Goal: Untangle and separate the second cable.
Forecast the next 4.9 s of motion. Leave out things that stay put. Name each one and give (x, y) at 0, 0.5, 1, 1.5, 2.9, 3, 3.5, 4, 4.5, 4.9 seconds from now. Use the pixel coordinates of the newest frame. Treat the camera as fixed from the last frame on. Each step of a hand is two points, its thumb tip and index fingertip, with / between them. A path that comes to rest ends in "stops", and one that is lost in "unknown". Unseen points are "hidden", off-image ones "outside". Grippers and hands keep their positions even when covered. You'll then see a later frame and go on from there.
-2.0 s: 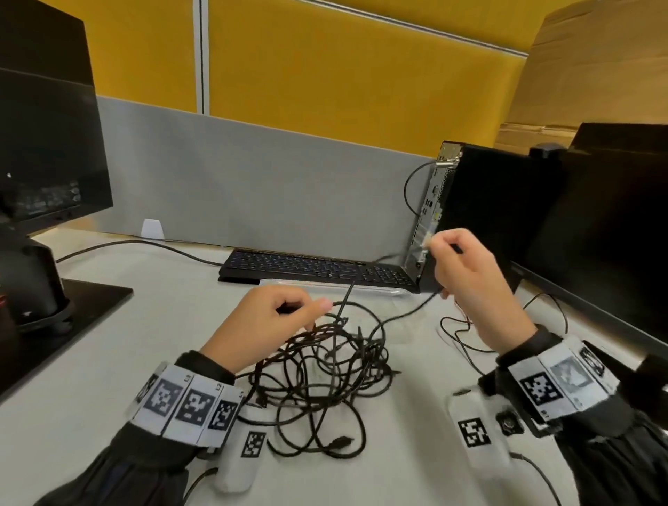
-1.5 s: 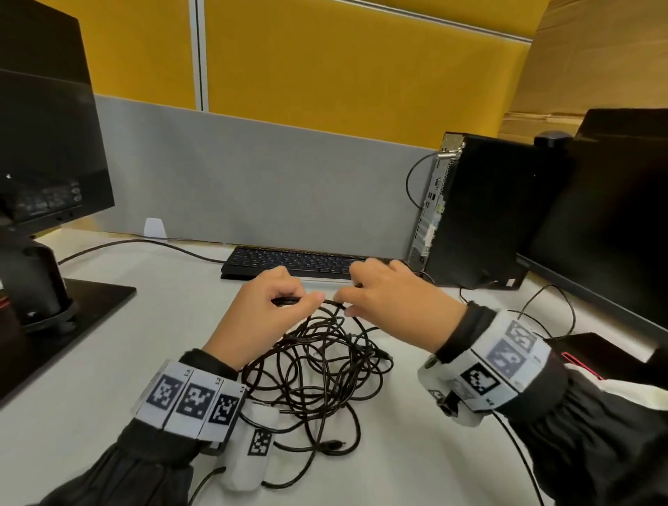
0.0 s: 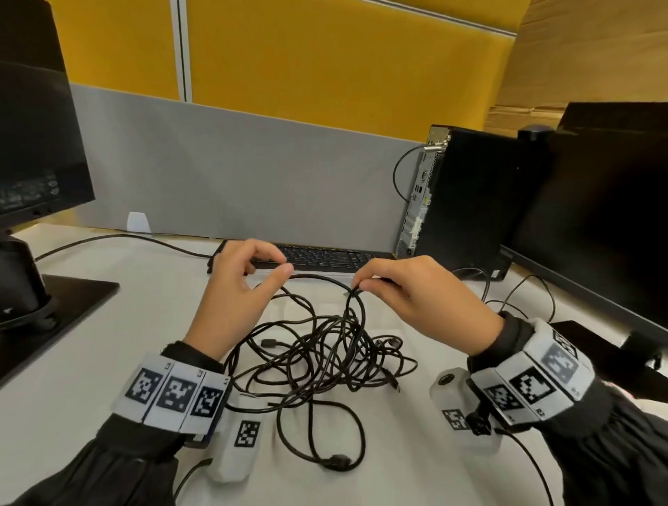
tangle of black cables: (324, 357) (335, 353) (345, 358) (340, 379) (358, 364) (359, 364) (348, 368) (353, 371) (344, 379) (349, 364)
left hand: (290, 262)/(289, 262) (328, 397)/(342, 364) (348, 348)/(307, 342) (329, 293)/(320, 314) (164, 200)/(176, 230) (176, 209)/(192, 232) (331, 297)/(341, 264) (190, 202)/(197, 235) (259, 265)/(250, 238) (328, 301)/(301, 329)
right hand: (360, 278)/(348, 284) (355, 276)/(350, 292) (385, 281)/(382, 299) (328, 318)/(339, 335) (397, 318)/(410, 339) (397, 318)/(412, 340) (355, 296)/(370, 310) (394, 319)/(399, 321) (337, 356)/(335, 358) (397, 247)/(397, 262)

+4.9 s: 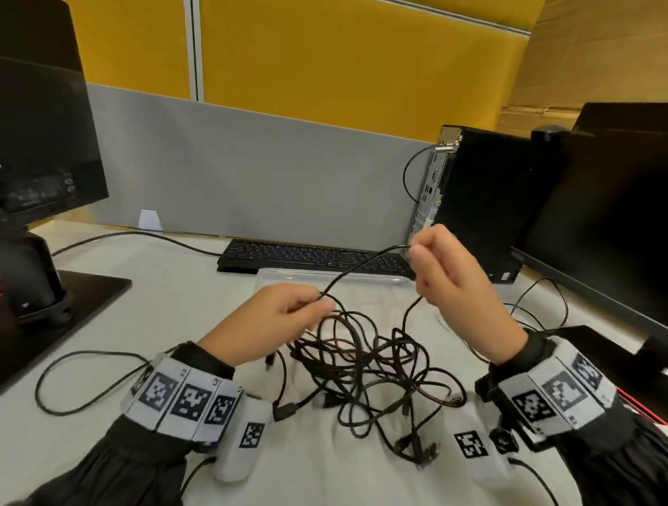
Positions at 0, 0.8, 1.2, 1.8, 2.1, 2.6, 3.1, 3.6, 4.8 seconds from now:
tangle of black cables: (360, 365) (360, 362) (361, 371) (340, 374) (352, 377) (340, 379) (345, 384) (368, 387) (336, 350)
thin black USB cable: (402, 247) (341, 264) (481, 186) (339, 241) (386, 163) (340, 233) (411, 164) (472, 175) (496, 309)
left hand: (339, 301)/(312, 329) (326, 279)/(319, 301) (316, 286)/(298, 311) (314, 269)/(306, 302) (312, 295)/(295, 320) (292, 261)/(285, 291) (301, 270)/(287, 300) (393, 317)/(383, 308) (323, 302)/(326, 312)
right hand: (409, 248)/(410, 264) (332, 275)/(352, 285) (540, 176)/(526, 190) (310, 281)/(330, 295) (429, 152)/(422, 186) (360, 210)/(338, 202) (447, 131)/(439, 158) (513, 131)/(499, 157) (459, 261)/(469, 283)

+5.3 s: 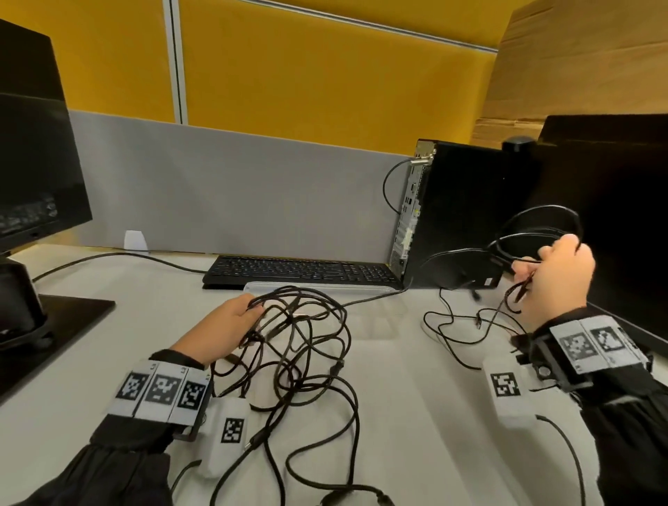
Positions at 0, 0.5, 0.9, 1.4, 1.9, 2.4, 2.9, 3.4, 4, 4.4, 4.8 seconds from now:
tangle of black cables: (297, 360) (281, 351) (274, 347) (275, 349) (282, 350) (294, 349) (286, 354) (291, 369) (299, 385) stops
thin black USB cable: (527, 245) (468, 241) (533, 205) (455, 308) (435, 301) (435, 301) (435, 301) (435, 301) (435, 301) (435, 301) hidden
kinked black USB cable: hidden hidden hidden hidden hidden (304, 254) (332, 233) (271, 276) (373, 192) (364, 220) (366, 205)
left hand: (264, 303)/(265, 316) (244, 291)/(247, 300) (220, 312)/(224, 305) (234, 288)/(236, 293) (258, 282)/(259, 280) (286, 300)/(288, 292) (263, 281)/(284, 283) (251, 262)/(266, 250) (244, 252)/(240, 284) (246, 245)/(255, 261) (289, 223)/(280, 248)
right hand: (563, 235)/(552, 237) (497, 230)/(486, 232) (564, 211)/(577, 207) (448, 278)/(460, 279) (316, 294)/(304, 289) (319, 261)/(317, 268) (365, 230)/(348, 235) (307, 294)/(307, 258) (415, 176)/(406, 185) (383, 199)/(374, 208) (385, 163)/(385, 190)

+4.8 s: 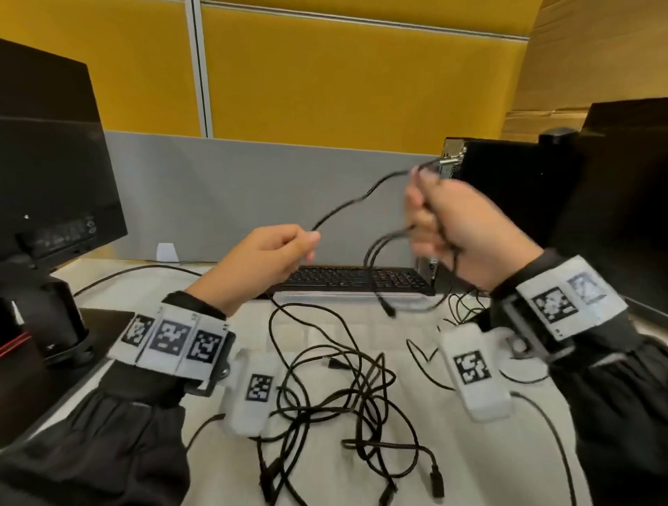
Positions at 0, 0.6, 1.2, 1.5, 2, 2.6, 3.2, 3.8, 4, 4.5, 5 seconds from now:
tangle of black cables: (334, 402) (325, 406) (328, 407) (328, 407) (328, 407) (358, 403) (320, 403) (294, 393) (287, 390) (268, 371) (263, 336)
kinked black USB cable: (402, 214) (315, 230) (367, 227) (401, 205) (518, 204) (567, 97) (506, 323) (483, 327) stops
black USB cable: hidden hidden hidden hidden hidden hidden hidden (356, 428) (337, 426) (325, 279) (401, 216)
left hand: (318, 234)/(309, 260) (322, 177)/(335, 193) (332, 272)/(340, 291) (336, 295)/(346, 286) (399, 398)/(404, 356) (388, 385)/(376, 399) (320, 328)/(337, 330) (271, 301)/(288, 293) (256, 300)/(274, 288) (311, 336)/(325, 284) (258, 293)/(247, 307)
right hand: (418, 167)/(420, 196) (309, 273)/(308, 301) (393, 204)/(389, 216) (443, 192)/(434, 204) (557, 212)/(546, 206) (607, 102)/(599, 103) (521, 333)/(507, 293) (348, 402)/(357, 403) (338, 374)/(340, 386) (357, 243)/(343, 256) (479, 182)/(458, 183)

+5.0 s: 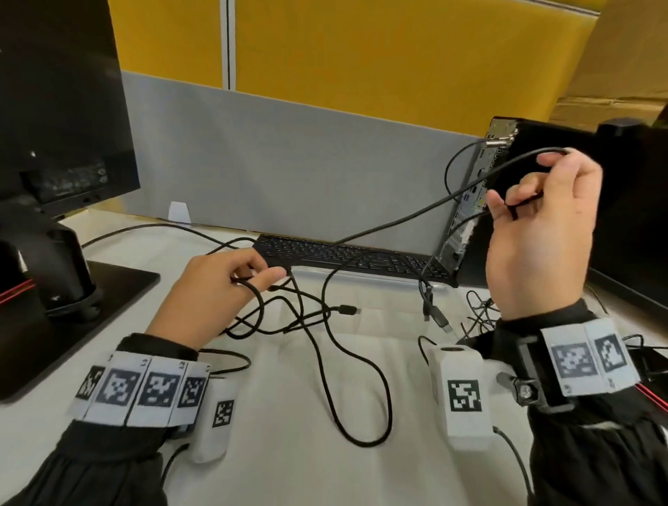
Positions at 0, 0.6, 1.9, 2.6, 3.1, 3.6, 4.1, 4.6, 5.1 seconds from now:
tangle of black cables: (287, 313) (269, 327) (301, 331) (313, 332) (311, 362) (305, 349) (318, 355) (301, 353) hidden
black USB cable: (470, 193) (472, 175) (546, 332) (546, 332) (546, 332) (546, 332) hidden hidden hidden
long black USB cable: hidden hidden (319, 252) (393, 209) (327, 187) (559, 154) (349, 280) (536, 197) (561, 330)
left hand: (283, 265)/(269, 279) (259, 264)/(232, 298) (298, 246)/(323, 249) (229, 231)/(229, 257) (330, 298)/(336, 293) (278, 263)/(294, 263) (311, 270)/(331, 269) (306, 272)/(300, 301) (271, 243)/(277, 272)
right hand: (564, 162)/(540, 161) (538, 149)/(518, 168) (321, 243)/(322, 267) (419, 203)/(399, 217) (341, 174)/(336, 201) outside (336, 302)/(335, 275) (574, 152)/(571, 159) (596, 302)/(602, 307)

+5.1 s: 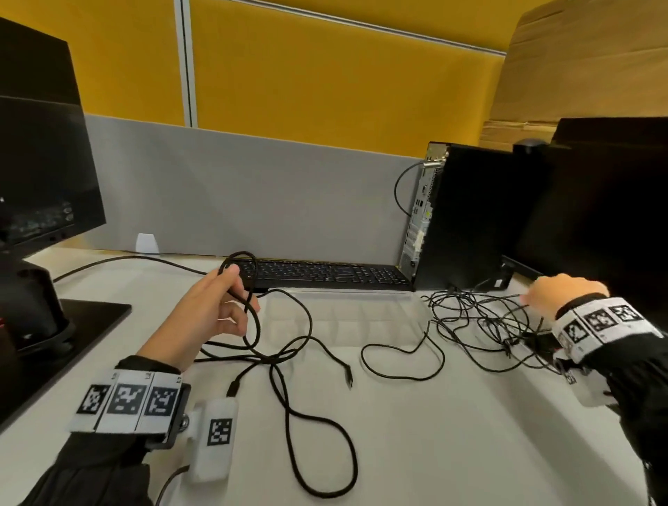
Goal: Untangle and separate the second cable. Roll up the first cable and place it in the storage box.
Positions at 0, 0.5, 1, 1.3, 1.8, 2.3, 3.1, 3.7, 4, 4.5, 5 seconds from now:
thick black braided cable: (280, 360) (267, 354) (267, 316) (285, 303) (346, 313) (343, 304) (287, 379) (281, 378) (303, 339) (300, 300) (313, 303)
left hand: (239, 265)/(246, 290) (229, 253)/(245, 287) (227, 264)/(209, 264) (186, 243)/(188, 283) (347, 248)/(342, 240) (258, 241)/(216, 258) (211, 193)/(203, 217) (191, 175)/(190, 194) (174, 169)/(170, 192) (121, 162)/(113, 180) (246, 153)/(237, 165)
right hand: (522, 292)/(529, 295) (308, 346)/(322, 350) (309, 260)/(314, 283) (383, 184)/(377, 221) (438, 172)/(427, 207) (553, 257)/(581, 282) (351, 448)/(346, 441) (324, 499)/(324, 451) (369, 390)/(385, 407) (578, 294)/(583, 309) (385, 250)/(394, 197)

